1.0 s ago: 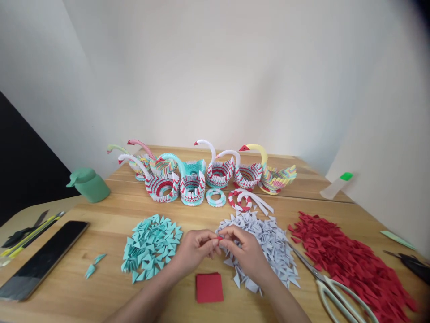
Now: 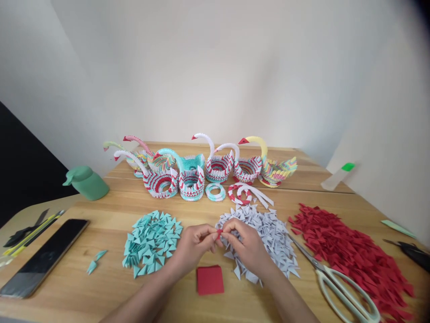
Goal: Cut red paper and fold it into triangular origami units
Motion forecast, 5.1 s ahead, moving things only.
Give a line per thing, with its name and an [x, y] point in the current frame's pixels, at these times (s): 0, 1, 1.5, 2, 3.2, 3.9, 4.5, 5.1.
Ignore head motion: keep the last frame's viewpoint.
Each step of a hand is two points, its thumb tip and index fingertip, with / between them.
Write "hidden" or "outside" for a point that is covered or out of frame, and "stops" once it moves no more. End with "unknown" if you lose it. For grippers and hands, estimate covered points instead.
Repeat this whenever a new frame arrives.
left hand: [220, 233]/[221, 243] [221, 237]/[216, 247] [223, 245]/[222, 247] [222, 242]/[219, 249] [220, 241]/[220, 244] [221, 234]/[215, 239] [222, 236]/[217, 237] [218, 230]/[213, 235]
right hand: [224, 232]/[225, 238] [221, 232]/[222, 241] [224, 232]/[225, 242] [223, 235]/[224, 246] [225, 231]/[230, 248] [220, 234]/[223, 243] [224, 229]/[224, 240] [223, 229]/[220, 234]

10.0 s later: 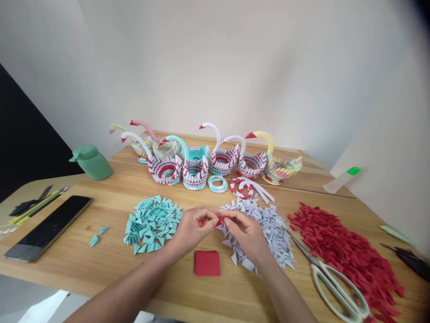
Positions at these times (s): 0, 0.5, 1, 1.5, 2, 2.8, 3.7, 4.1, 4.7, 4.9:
left hand: [219, 219]/[218, 226] [219, 219]/[219, 226] [222, 219]/[217, 224] [220, 218]/[216, 225] [220, 218]/[216, 226] [223, 219]/[217, 225] [224, 223]/[225, 215] [222, 218]/[221, 211] [223, 221]/[221, 216] [222, 221]/[221, 217]

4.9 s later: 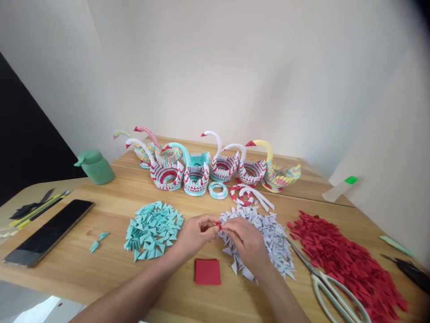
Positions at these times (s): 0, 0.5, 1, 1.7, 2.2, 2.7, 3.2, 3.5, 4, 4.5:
left hand: [223, 229]/[221, 224] [223, 233]/[222, 234] [218, 238]/[227, 225] [215, 229]/[225, 218] [216, 228]/[225, 219] [218, 227]/[225, 219] [216, 222]/[222, 212] [221, 227]/[227, 219] [222, 228]/[230, 224] [217, 222]/[218, 230]
right hand: [227, 228]/[220, 230] [227, 230]/[222, 235] [224, 231]/[220, 237] [223, 227]/[221, 225] [223, 225]/[221, 223] [223, 223]/[223, 222] [228, 221]/[228, 215] [225, 224]/[225, 213] [227, 226]/[221, 214] [218, 229]/[217, 217]

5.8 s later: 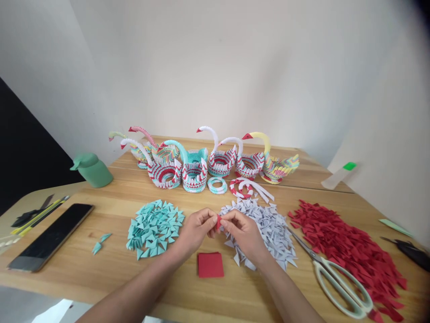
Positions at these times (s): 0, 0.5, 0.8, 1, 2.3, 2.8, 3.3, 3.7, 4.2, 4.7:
small folded red paper: [218, 223] [221, 220] [220, 221] [220, 223] [195, 255] [218, 267] [229, 269] [232, 270] [234, 273] [236, 269]
left hand: [220, 216]/[218, 226] [223, 221]/[221, 231] [221, 223]/[219, 232] [220, 223]/[220, 232] [194, 260]/[192, 267] [216, 271]/[216, 287] [233, 268]/[230, 285] [228, 271]/[229, 281] [234, 274]/[231, 292] [242, 275]/[236, 276]
right hand: [221, 220]/[221, 225] [224, 217]/[225, 222] [224, 219]/[224, 224] [224, 219]/[223, 224] [202, 249]/[200, 256] [222, 262]/[223, 271] [234, 264]/[234, 272] [237, 264]/[235, 272] [240, 267]/[238, 276] [241, 267]/[238, 274]

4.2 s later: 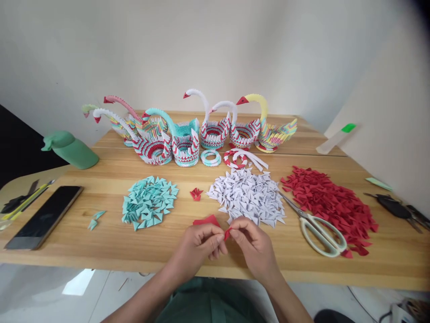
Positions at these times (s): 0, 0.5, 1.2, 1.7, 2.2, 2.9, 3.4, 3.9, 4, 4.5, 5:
small folded red paper: [227, 233] [228, 230] [229, 233] [229, 236] [231, 230] [232, 225] [226, 190] [220, 188] [219, 188] [221, 191] [221, 192]
cream-handled scissors: [312, 223] [312, 223] [312, 223] [312, 223] [312, 223] [312, 223] [306, 218] [305, 220] [306, 219] [262, 231] [254, 233]
left hand: [227, 234]/[224, 249] [234, 235]/[229, 236] [228, 236]/[231, 234] [225, 236]/[226, 241] [229, 231]/[229, 233] [231, 223]/[232, 228] [225, 189]/[229, 189] [217, 185]/[219, 188] [217, 185]/[219, 187] [220, 186]/[222, 191] [220, 188]/[224, 192]
right hand: [232, 228]/[231, 235] [233, 228]/[231, 234] [234, 233]/[230, 233] [234, 236]/[229, 239] [240, 230]/[236, 234] [238, 229]/[231, 231] [308, 224]/[300, 216] [312, 225]/[309, 218] [313, 228]/[309, 220] [272, 243]/[262, 227] [264, 241]/[252, 227]

